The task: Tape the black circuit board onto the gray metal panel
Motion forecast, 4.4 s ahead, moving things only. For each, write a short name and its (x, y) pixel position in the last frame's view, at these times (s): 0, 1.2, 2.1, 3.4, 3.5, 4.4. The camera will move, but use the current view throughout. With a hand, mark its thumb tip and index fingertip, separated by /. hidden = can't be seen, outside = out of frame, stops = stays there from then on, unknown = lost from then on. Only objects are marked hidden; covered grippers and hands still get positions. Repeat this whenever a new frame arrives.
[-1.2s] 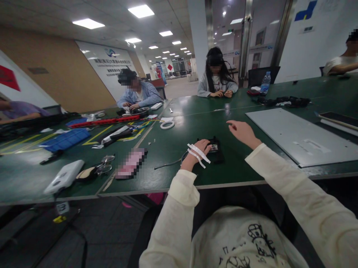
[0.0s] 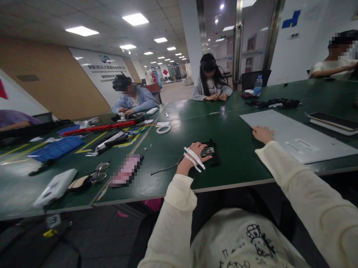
black circuit board with cable: (206, 151) (202, 140) (213, 138) (214, 142) stops
gray metal panel: (293, 135) (245, 146) (227, 148) (213, 149) stops
white tape strip: (196, 157) (190, 152) (202, 145) (205, 144) (207, 142) (205, 140)
white tape strip: (193, 162) (186, 157) (199, 150) (203, 149) (204, 147) (204, 146)
white tape strip: (194, 156) (185, 152) (199, 144) (202, 143) (203, 141) (202, 140)
left hand: (211, 157)/(207, 147) (205, 148)/(200, 137) (217, 145)/(212, 135) (216, 139)/(212, 132) (214, 135)/(211, 128) (209, 133)/(210, 131)
right hand: (253, 130)/(252, 127) (226, 164)/(217, 157) (245, 140)/(243, 131) (232, 126)/(230, 120) (227, 125)/(223, 123) (215, 143)/(215, 144)

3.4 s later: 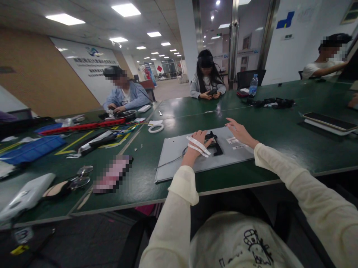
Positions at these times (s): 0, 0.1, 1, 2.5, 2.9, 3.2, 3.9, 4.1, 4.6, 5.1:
white tape strip: (201, 145) (202, 143) (200, 141) (210, 128) (211, 133) (214, 135) stops
white tape strip: (198, 150) (199, 148) (200, 147) (196, 147) (197, 145) stops
left hand: (212, 140)/(208, 133) (210, 136)/(207, 129) (205, 134)/(205, 132) (198, 134)/(200, 132) (201, 134)/(205, 128) (207, 138)/(210, 133) (208, 138)/(209, 135) (208, 138)/(209, 135) (208, 138)/(210, 135) (204, 136)/(206, 129)
right hand: (229, 127)/(226, 119) (224, 125)/(219, 123) (211, 144)/(211, 146) (215, 131)/(214, 133) (218, 135)/(219, 140) (218, 135)/(219, 141) (218, 136)/(219, 141) (218, 137)/(220, 141) (217, 138)/(222, 139) (221, 135)/(221, 135)

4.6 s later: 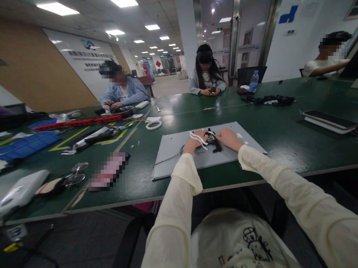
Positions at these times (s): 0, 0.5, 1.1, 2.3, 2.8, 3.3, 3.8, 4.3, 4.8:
white tape strip: (199, 140) (197, 142) (196, 142) (204, 155) (203, 153) (201, 153) (197, 151) (195, 148) (178, 128)
white tape strip: (198, 137) (196, 137) (198, 133) (219, 143) (219, 144) stops
left hand: (206, 135)/(208, 133) (202, 134)/(204, 126) (199, 130)/(203, 127) (212, 144)/(209, 147) (212, 147)/(208, 151) (207, 148)/(205, 149) (207, 148)/(206, 151) (208, 148)/(206, 149) (204, 154)/(204, 156)
right hand: (215, 136)/(220, 137) (219, 132)/(219, 133) (210, 138)/(212, 141) (224, 139)/(227, 142) (224, 141)/(228, 139) (220, 135)/(221, 133) (208, 157)/(204, 147) (209, 156)/(202, 151) (187, 136)/(183, 133)

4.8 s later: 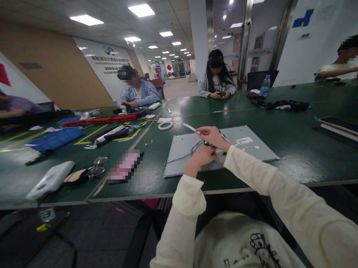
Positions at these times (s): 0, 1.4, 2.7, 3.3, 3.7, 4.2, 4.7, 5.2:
white tape strip: (191, 128) (201, 142) stops
left hand: (215, 154)/(214, 157) (197, 138)/(199, 135) (201, 145)/(203, 139) (202, 144)/(203, 139) (202, 144)/(203, 139) stops
right hand: (199, 136)/(196, 133) (203, 148)/(202, 151) (198, 157)/(200, 153) (199, 155)/(201, 154) (200, 156)/(202, 155) (199, 156)/(202, 158) (199, 156)/(202, 158) (200, 171)/(196, 158)

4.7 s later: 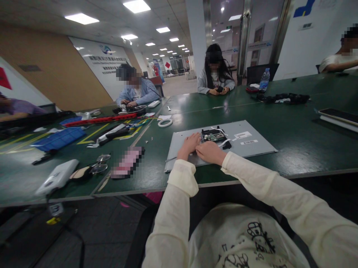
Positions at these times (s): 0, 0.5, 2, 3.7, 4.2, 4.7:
black circuit board with cable: (214, 136) (214, 136) (275, 123) hidden (287, 120) (290, 109)
gray metal panel: (218, 145) (218, 145) (285, 132) (300, 131) stops
white tape strip: (222, 131) (222, 131) (285, 121) hidden hidden (315, 110)
white tape strip: (200, 138) (283, 116) stops
white tape strip: (226, 141) (226, 141) (280, 132) hidden hidden hidden
right hand: (197, 151)/(200, 152) (198, 165)/(195, 153) (240, 122)/(247, 119) unknown

